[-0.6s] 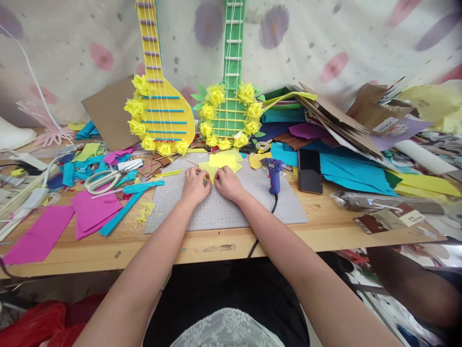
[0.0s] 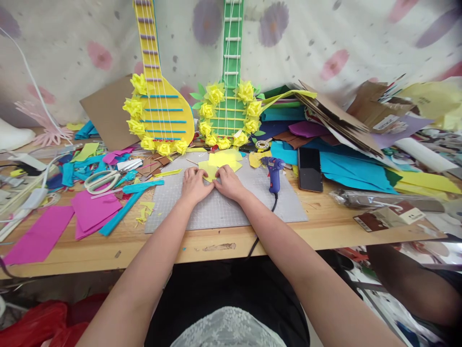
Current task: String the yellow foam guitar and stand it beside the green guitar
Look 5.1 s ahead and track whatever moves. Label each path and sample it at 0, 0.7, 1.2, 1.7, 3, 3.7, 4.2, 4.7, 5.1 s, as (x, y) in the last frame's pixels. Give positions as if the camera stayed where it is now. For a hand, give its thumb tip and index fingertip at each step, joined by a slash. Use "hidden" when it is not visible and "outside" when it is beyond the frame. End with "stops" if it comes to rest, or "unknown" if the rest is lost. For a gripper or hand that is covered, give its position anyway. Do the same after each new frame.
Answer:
left hand: (211, 182)/(207, 177) (196, 178)/(203, 173) (201, 183)/(214, 174) (207, 187)/(218, 184) (202, 180)/(205, 169) (199, 180)/(203, 168) (204, 176)/(203, 163) (201, 180)/(206, 177) (206, 181)/(210, 179)
right hand: (214, 181)/(215, 176) (212, 180)/(216, 176) (224, 176)/(217, 178) (225, 177)/(218, 176) (212, 180)/(212, 179) (212, 176)/(211, 178) (214, 177)/(204, 165) (223, 175)/(213, 171) (219, 172)/(211, 170)

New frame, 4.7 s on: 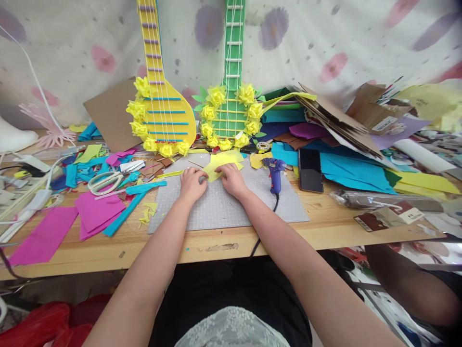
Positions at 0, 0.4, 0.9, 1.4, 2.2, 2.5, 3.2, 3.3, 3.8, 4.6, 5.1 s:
left hand: (203, 181)/(207, 178) (208, 182)/(212, 180) (204, 180)/(208, 178) (205, 181)/(209, 179) (210, 177)/(208, 179) (210, 177)/(209, 176) (205, 177)/(209, 173) (203, 176)/(207, 172) (203, 174)/(204, 172) (213, 182)/(217, 172) (212, 178)/(213, 179)

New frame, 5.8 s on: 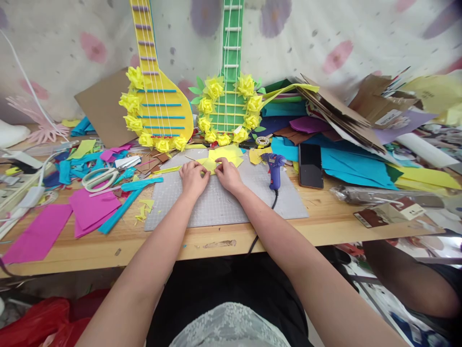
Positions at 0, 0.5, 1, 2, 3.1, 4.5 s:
left hand: (209, 172)/(207, 174) (210, 172)/(208, 174) (210, 172)/(208, 174) (198, 175)/(208, 170) (202, 173)/(203, 173) (202, 172)/(199, 174)

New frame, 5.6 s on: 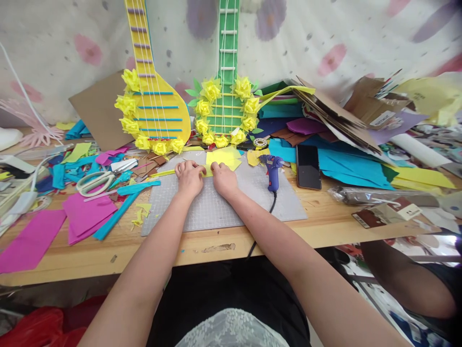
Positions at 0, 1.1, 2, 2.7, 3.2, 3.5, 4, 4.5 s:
small yellow paper piece: (209, 171) (205, 171) (209, 169) (214, 163) (214, 169) (210, 168) (203, 172) (206, 174)
left hand: (201, 174)/(206, 175) (199, 177)/(198, 165) (196, 170)/(197, 170) (201, 167)/(201, 159) (205, 177)/(209, 171) (206, 176)/(206, 168) (200, 179)/(200, 165) (199, 179)/(201, 169)
right hand: (215, 171)/(212, 170) (217, 172)/(217, 166) (223, 170)/(223, 162) (217, 167)/(221, 158) (220, 172)/(218, 159) (221, 175)/(214, 162) (215, 173)/(207, 168) (215, 178)/(210, 169)

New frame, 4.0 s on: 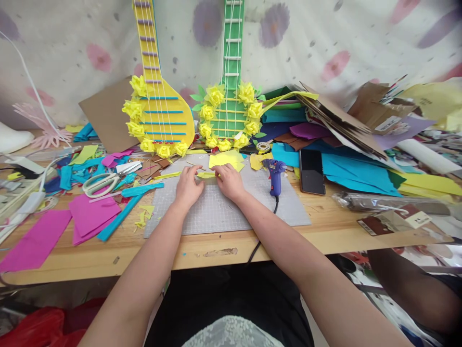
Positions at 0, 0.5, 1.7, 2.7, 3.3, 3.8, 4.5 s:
left hand: (203, 182)/(204, 168) (202, 182)/(204, 172) (203, 179)/(202, 172) (197, 178)/(204, 175) (203, 177)/(202, 177) stops

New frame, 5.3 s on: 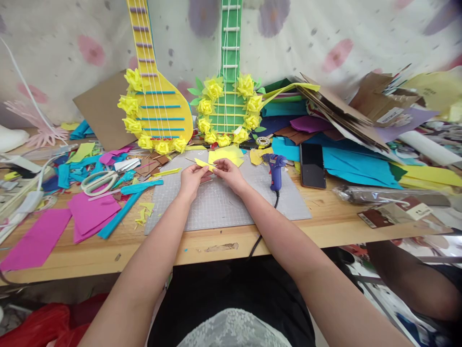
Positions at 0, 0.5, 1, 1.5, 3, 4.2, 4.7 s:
small yellow paper piece: (206, 165) (205, 165) (206, 165) (204, 168) (206, 167) (206, 165) (193, 159)
left hand: (210, 166)/(208, 166) (207, 164)/(207, 166) (208, 164)/(206, 165) (213, 167)/(210, 166) (203, 161)/(202, 163) (201, 163)/(188, 161) (175, 157)/(165, 156)
right hand: (212, 170)/(214, 164) (212, 170)/(215, 164) (212, 170)/(215, 164) (210, 171)/(213, 168) (212, 167)/(215, 170) (211, 167)/(220, 172) (200, 162)/(209, 165)

